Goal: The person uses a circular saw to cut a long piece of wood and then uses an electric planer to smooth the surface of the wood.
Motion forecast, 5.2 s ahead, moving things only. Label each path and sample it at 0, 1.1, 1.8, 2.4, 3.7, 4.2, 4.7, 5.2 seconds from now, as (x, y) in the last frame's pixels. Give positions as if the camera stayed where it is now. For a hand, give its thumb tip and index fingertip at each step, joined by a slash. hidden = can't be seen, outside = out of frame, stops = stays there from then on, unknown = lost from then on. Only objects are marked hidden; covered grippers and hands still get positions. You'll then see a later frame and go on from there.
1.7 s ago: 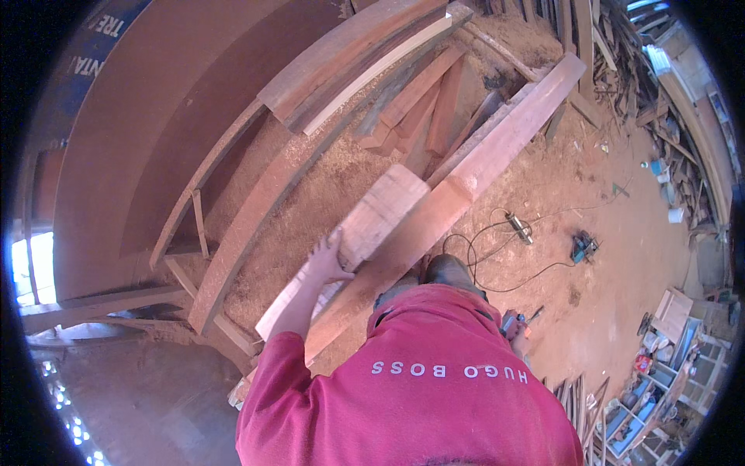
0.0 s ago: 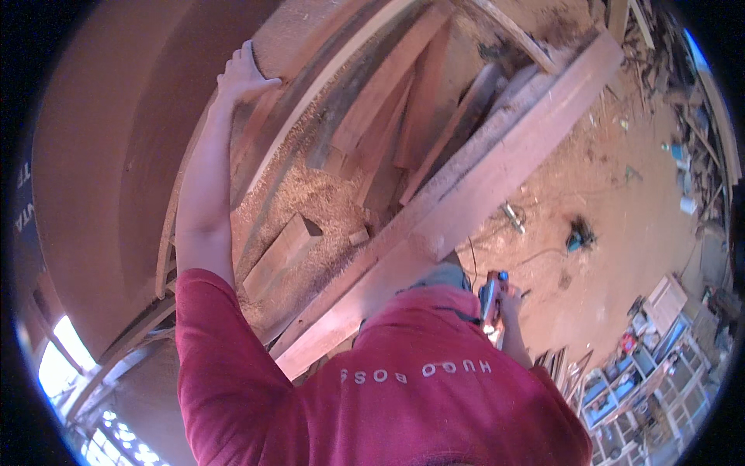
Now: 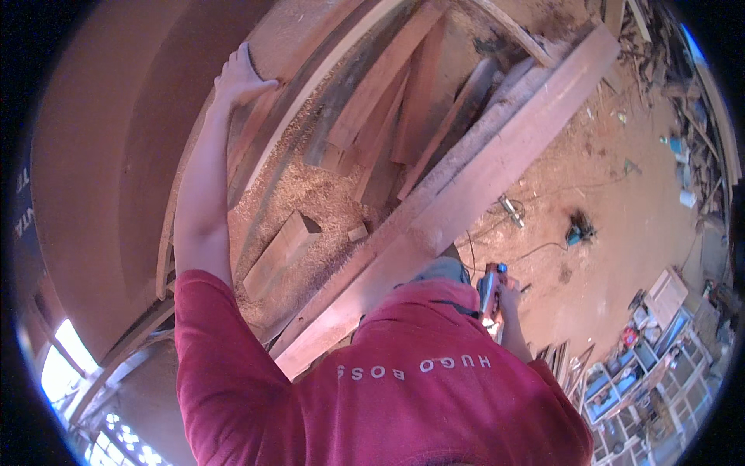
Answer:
orange electric planer: (492, 291) (489, 310) (481, 306) (439, 313) (316, 368) (278, 396) (313, 367) (310, 367)
reddish wooden plank: (283, 52) (307, 356) (309, 379) (284, 392) (282, 416) stops
left hand: (274, 85)/(246, 44) (323, 345)/(297, 334) (336, 351)/(316, 335) (299, 371)/(280, 359) (406, 363)/(410, 359) (380, 376)/(386, 370) (374, 350)/(376, 346) (395, 317)/(382, 303)
right hand: (497, 284)/(501, 282) (492, 309)/(496, 310) (487, 311)/(493, 311) (439, 323)/(457, 307) (317, 373)/(326, 359) (270, 402)/(273, 391) (313, 373)/(318, 358) (310, 373)/(321, 362)

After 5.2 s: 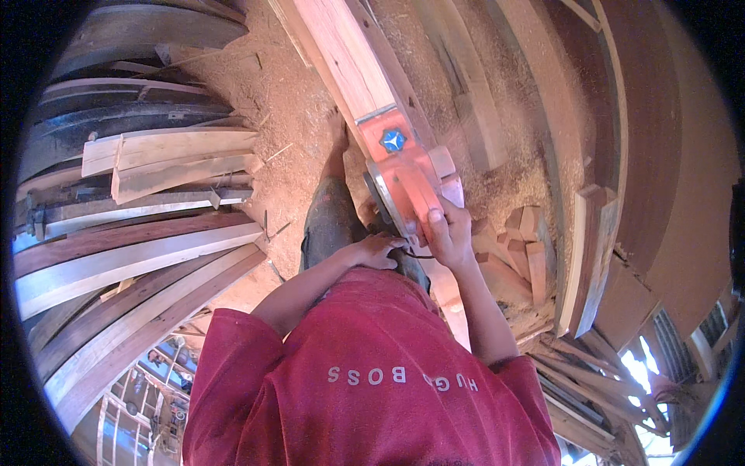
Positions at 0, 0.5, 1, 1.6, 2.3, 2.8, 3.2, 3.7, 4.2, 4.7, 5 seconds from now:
orange electric planer: (407, 177) (326, 16) outside (340, 60) (419, 209) (363, 77) outside outside outside (502, 252) (445, 363)
left hand: (393, 265)/(407, 247) (375, 174)/(356, 138) (373, 130)/(341, 96) (299, 201)/(297, 206) (327, 245)/(319, 233) (297, 204)/(291, 196) (284, 176)/(281, 165) (285, 133)/(281, 133) (260, 85)/(289, 92) (320, 129)/(328, 88) (323, 70)/(375, 53)
right hand: (429, 211)/(416, 212) (346, 11)/(349, 45) outside (349, 43)/(354, 41) (433, 235)/(424, 233) (374, 90)/(370, 100) outside/(326, 11) outside unknown

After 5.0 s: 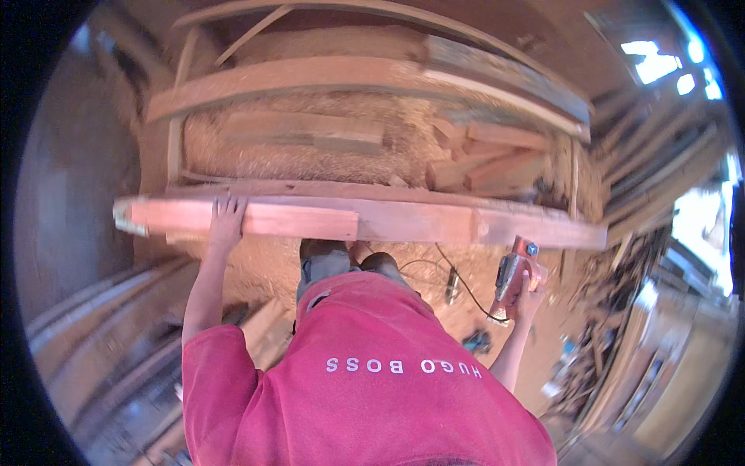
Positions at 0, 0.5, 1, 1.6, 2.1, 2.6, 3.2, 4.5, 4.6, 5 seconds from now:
orange electric planer: (517, 275) (403, 357) (391, 347) (417, 338) (429, 337) (425, 333) (422, 334) (452, 225) (423, 214) (366, 231)
reddish wooden plank: (244, 218) (256, 210) (307, 157) stops
weathered grey wooden plank: (512, 75) (512, 75) (512, 75) (512, 75) (533, 84) (488, 132) (337, 207) (242, 220) stops
left hand: (240, 232)/(244, 197) (245, 227)/(256, 191) (293, 177)/(305, 148) (449, 107)/(457, 72) (521, 96)/(531, 67) (467, 141)/(470, 113) (315, 225)/(322, 189) (237, 231)/(235, 204) (243, 241)/(224, 220) (311, 305)/(293, 300)
right hand: (523, 273)/(524, 275) (419, 355)/(412, 357) (410, 350)/(394, 353) (438, 335)/(428, 341) (442, 338)/(440, 345) (437, 327)/(432, 333) (432, 331)/(432, 335) (472, 230)/(470, 241) (448, 218)/(443, 231) (386, 234)/(386, 230)

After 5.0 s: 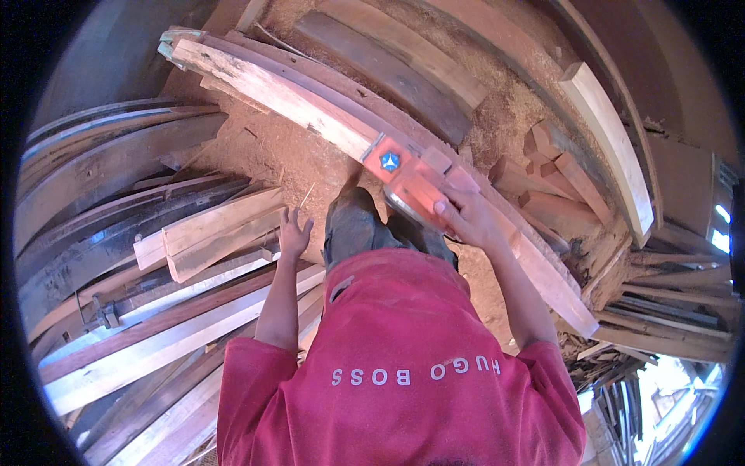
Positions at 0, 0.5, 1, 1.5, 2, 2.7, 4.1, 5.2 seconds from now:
orange electric planer: (417, 186) (411, 180) (284, 105) (271, 101) (409, 177) (254, 86) (341, 134) (279, 95)
left hand: (310, 220)/(294, 205) (307, 246)/(303, 244) (288, 244)/(290, 244) (289, 242)/(293, 242) (314, 214)/(316, 213) (263, 212)/(271, 218) (298, 217)/(311, 221) (263, 199)/(282, 210)
right hand: (438, 205)/(436, 197) (429, 200)/(431, 196) (281, 106)/(292, 94) (262, 91)/(269, 87) (428, 193)/(427, 198) (253, 88)/(270, 90) (355, 136)/(365, 141) (286, 94)/(299, 102)

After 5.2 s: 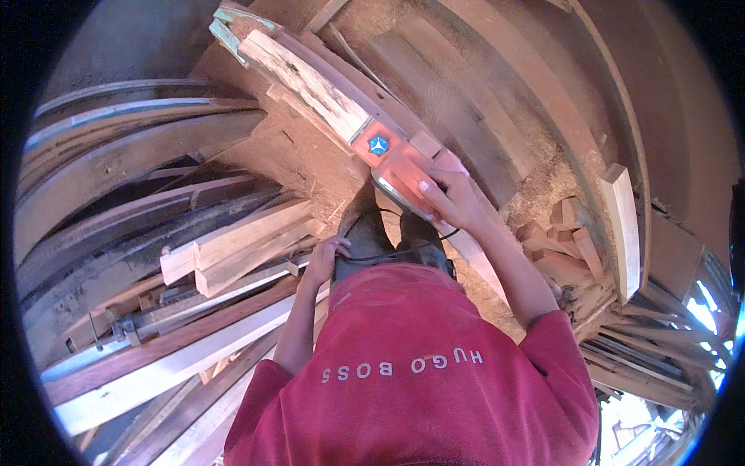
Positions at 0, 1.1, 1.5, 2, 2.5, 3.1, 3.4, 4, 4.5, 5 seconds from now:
orange electric planer: (405, 171) (245, 35) (408, 117) (461, 367) (371, 327) (404, 319) (424, 326) (429, 320) (423, 323) (397, 317)
weathered grey wooden plank: (326, 99) (326, 99) (326, 99) (373, 137) (433, 113) (446, 120) stops
pale white wooden plank: (623, 231) (623, 231) (623, 231) (623, 231) (623, 231) (623, 231) (633, 248) (611, 257) (522, 282) (498, 267)
left hand: (333, 241)/(346, 251) (285, 194)/(302, 194) (327, 196)/(323, 178) (354, 151)/(388, 124) (434, 139)/(473, 126) (589, 196)/(609, 177) (614, 226)/(636, 219) (582, 237)/(606, 217) (462, 249)/(488, 219) (455, 242)/(487, 224)
right hand: (423, 183)/(420, 181) (213, 27)/(226, 24) (387, 143)/(403, 113) (475, 371)/(473, 372) (380, 336)/(369, 334) (413, 319)/(404, 325) (435, 326)/(426, 332) (441, 324)/(430, 324) (435, 328)/(423, 330) (404, 321)/(392, 326)

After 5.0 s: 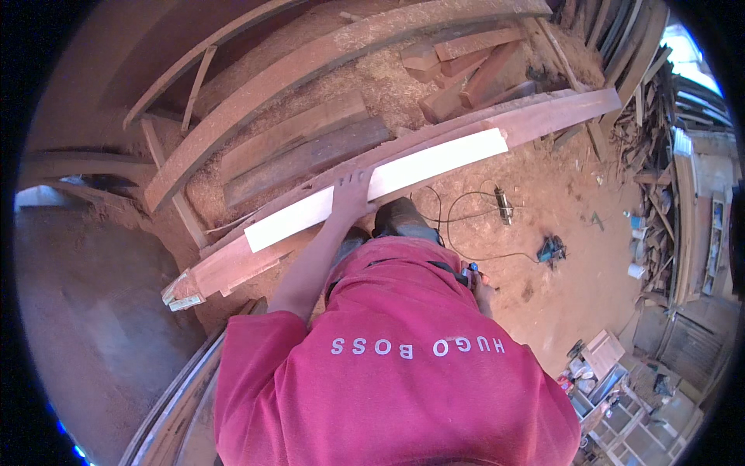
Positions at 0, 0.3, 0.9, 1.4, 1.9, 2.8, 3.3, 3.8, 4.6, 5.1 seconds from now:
orange electric planer: (470, 276) (486, 267) (498, 170) (389, 191) (382, 197) (260, 252) (352, 204) (236, 257) (258, 251) (398, 183)
pale white wooden plank: (375, 183) (321, 212) (262, 248) stops
left hand: (377, 204)/(369, 168) (333, 220)/(325, 187) (277, 257)/(252, 242) (373, 291)/(375, 294) (392, 303)/(399, 302) (386, 317)/(393, 310) (393, 301)/(401, 295) (345, 324)/(358, 317) (344, 324)/(356, 315) (366, 297)/(374, 294)
right hand: (474, 273)/(479, 285) (492, 264)/(491, 269) (508, 165)/(512, 164) (405, 180)/(404, 180) (400, 194)/(404, 189) (247, 256)/(249, 246) (365, 199)/(366, 195) (233, 257)/(243, 250) (253, 249)/(256, 240) (415, 173)/(428, 175)

